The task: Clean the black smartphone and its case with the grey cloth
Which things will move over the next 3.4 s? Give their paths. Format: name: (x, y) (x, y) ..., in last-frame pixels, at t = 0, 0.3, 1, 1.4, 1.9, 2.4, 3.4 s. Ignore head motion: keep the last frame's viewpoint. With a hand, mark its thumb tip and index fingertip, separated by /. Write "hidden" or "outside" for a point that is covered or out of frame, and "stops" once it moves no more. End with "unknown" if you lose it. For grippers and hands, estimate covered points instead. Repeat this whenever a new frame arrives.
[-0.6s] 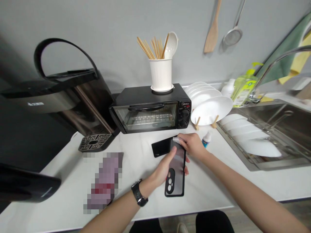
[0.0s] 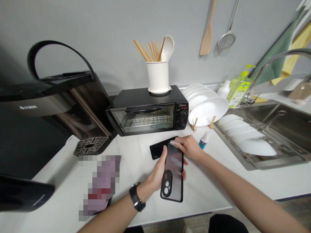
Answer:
black-rimmed translucent phone case: (173, 172) (172, 171) (170, 166) (171, 166) (170, 165) (171, 169) (173, 170)
left hand: (165, 143)/(185, 163) (165, 143)/(183, 160) (164, 142)/(182, 160) (166, 143)/(183, 160) (164, 142)/(180, 157) (167, 143)/(182, 157) (165, 143)/(183, 161)
right hand: (173, 142)/(178, 148) (173, 143)/(174, 148) (173, 142)/(169, 143) (173, 142)/(170, 144) (173, 142)/(171, 145) (173, 142)/(175, 147) (172, 142)/(170, 144)

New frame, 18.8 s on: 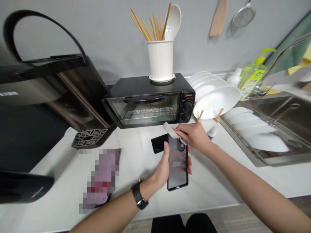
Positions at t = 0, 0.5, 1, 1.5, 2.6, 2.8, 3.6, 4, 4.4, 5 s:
black-rimmed translucent phone case: (177, 162) (178, 165) (178, 163) (177, 163) (178, 165) (179, 168) (180, 170) (178, 165) stops
grey cleaning cloth: (172, 131) (174, 136) (174, 137) (174, 137) (175, 138) stops
left hand: (164, 140)/(189, 152) (167, 139)/(191, 154) (166, 139)/(188, 154) (166, 140)/(189, 154) (167, 139)/(189, 154) (169, 141)/(193, 157) (171, 141)/(194, 159) (168, 141)/(192, 158) (167, 140)/(189, 156) (169, 139)/(192, 156)
right hand: (173, 132)/(173, 134) (175, 133)/(177, 137) (174, 133)/(171, 136) (173, 134)/(172, 139) (175, 134)/(172, 135) (173, 135)/(181, 139) (172, 136)/(180, 140) (173, 135)/(174, 139) (174, 135)/(172, 140) (174, 135)/(174, 137)

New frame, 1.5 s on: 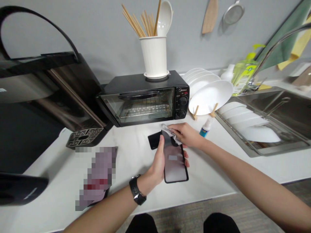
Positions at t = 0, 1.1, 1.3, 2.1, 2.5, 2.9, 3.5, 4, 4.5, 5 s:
black-rimmed translucent phone case: (174, 157) (174, 158) (176, 161) (177, 163) (175, 159) (175, 157) (175, 160) stops
left hand: (162, 135)/(185, 148) (163, 134)/(185, 148) (165, 136)/(189, 150) (167, 136)/(191, 152) (165, 136)/(188, 151) (163, 134)/(185, 149) (165, 134)/(188, 150) stops
right hand: (170, 129)/(169, 134) (171, 128)/(168, 130) (169, 129)/(177, 134) (169, 131)/(176, 135) (169, 130)/(171, 134) (170, 130)/(169, 135) (170, 130)/(171, 132) (169, 131)/(178, 136) (168, 130)/(174, 135) (170, 130)/(175, 134)

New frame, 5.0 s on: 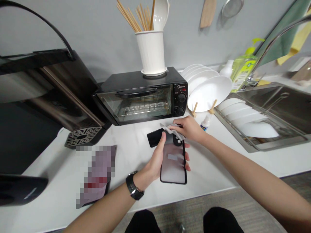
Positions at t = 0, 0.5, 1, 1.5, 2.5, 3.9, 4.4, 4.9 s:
grey cleaning cloth: (173, 131) (175, 133) (174, 134) (172, 133) (173, 134) (173, 128) (166, 132) (163, 134)
left hand: (164, 132)/(188, 147) (166, 133)/(189, 150) (166, 132)/(188, 149) (162, 132)/(185, 146) (162, 132)/(184, 146) (168, 130)/(181, 143) (172, 135)/(167, 132) (159, 129)/(168, 130)
right hand: (169, 127)/(174, 131) (169, 128)/(176, 132) (168, 128)/(174, 133) (168, 127)/(170, 132) (169, 128)/(165, 131) (171, 122)/(177, 130) (168, 128)/(161, 128) (162, 135)/(157, 127)

